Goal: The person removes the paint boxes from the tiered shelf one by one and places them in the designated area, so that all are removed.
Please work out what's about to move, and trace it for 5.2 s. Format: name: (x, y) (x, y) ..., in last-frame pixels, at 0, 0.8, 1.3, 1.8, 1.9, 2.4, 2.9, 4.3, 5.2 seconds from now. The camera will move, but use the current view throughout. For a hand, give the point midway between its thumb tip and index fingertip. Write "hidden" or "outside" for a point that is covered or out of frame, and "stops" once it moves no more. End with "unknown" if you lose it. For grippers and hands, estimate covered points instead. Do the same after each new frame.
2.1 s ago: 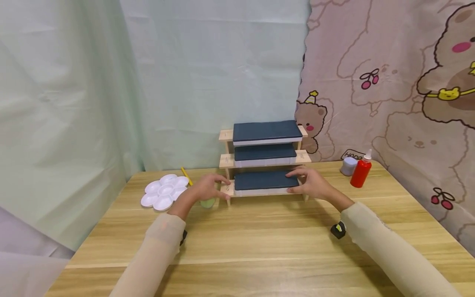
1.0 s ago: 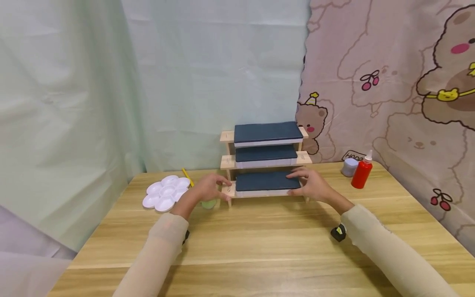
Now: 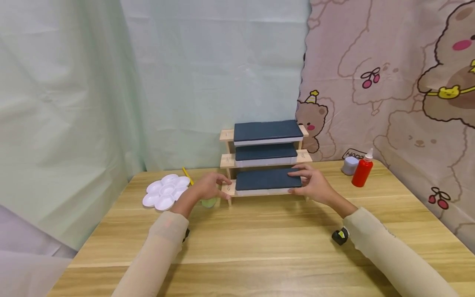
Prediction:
white paint box with dark blue lid: (269, 181) (270, 181) (271, 182) (273, 183) (274, 184) (278, 183) (284, 186) (307, 194) (311, 199)
right hand: (280, 183) (281, 184) (283, 183) (286, 183) (287, 183) (293, 182) (301, 185) (325, 192) (328, 196)

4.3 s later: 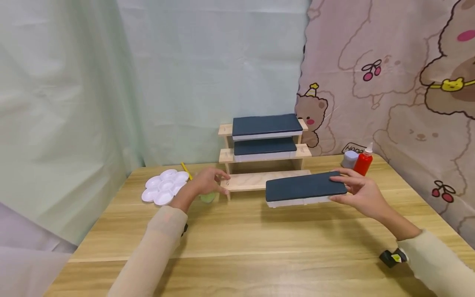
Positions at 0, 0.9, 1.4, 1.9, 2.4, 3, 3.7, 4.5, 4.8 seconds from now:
white paint box with dark blue lid: (306, 190) (309, 195) (311, 197) (313, 197) (315, 199) (316, 201) (317, 203) stops
right hand: (324, 188) (327, 191) (328, 194) (331, 193) (332, 197) (331, 200) (333, 203) stops

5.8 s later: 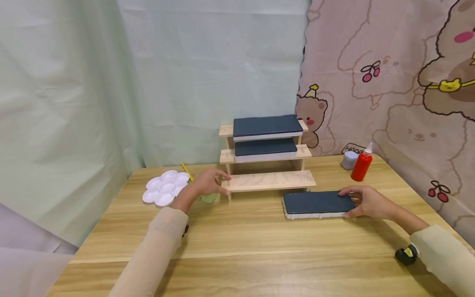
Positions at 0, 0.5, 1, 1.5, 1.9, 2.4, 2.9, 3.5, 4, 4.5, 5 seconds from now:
right hand: (333, 206) (335, 204) (334, 191) (329, 182) (323, 177) (314, 171) (306, 166) (293, 157) (283, 153) (278, 150) (276, 150)

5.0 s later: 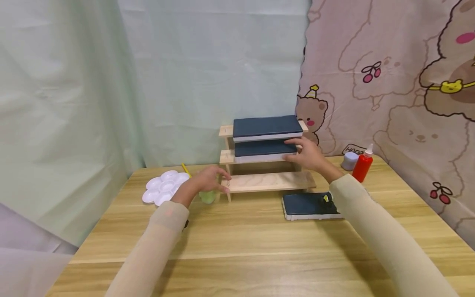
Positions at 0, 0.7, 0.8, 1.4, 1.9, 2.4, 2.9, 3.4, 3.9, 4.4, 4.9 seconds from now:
white paint box with dark blue lid: (266, 149) (266, 150) (266, 150) (267, 150) (269, 150) (271, 150) (270, 152) (270, 153) (270, 154) (270, 157) (270, 161)
right hand: (276, 150) (274, 151) (274, 151) (274, 152) (278, 152) (279, 152) (280, 153) (280, 153) (281, 153) (280, 155) (283, 159)

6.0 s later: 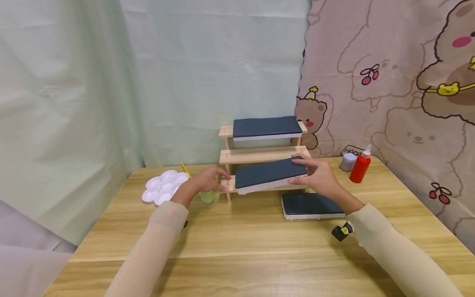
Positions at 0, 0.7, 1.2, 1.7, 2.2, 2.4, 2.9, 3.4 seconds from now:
white paint box with dark blue lid: (271, 175) (271, 182) (268, 189) (265, 195) (260, 197) (258, 198) (254, 200) (253, 198)
right hand: (283, 170) (283, 177) (280, 182) (277, 188) (271, 189) (268, 189) (263, 190) (262, 191)

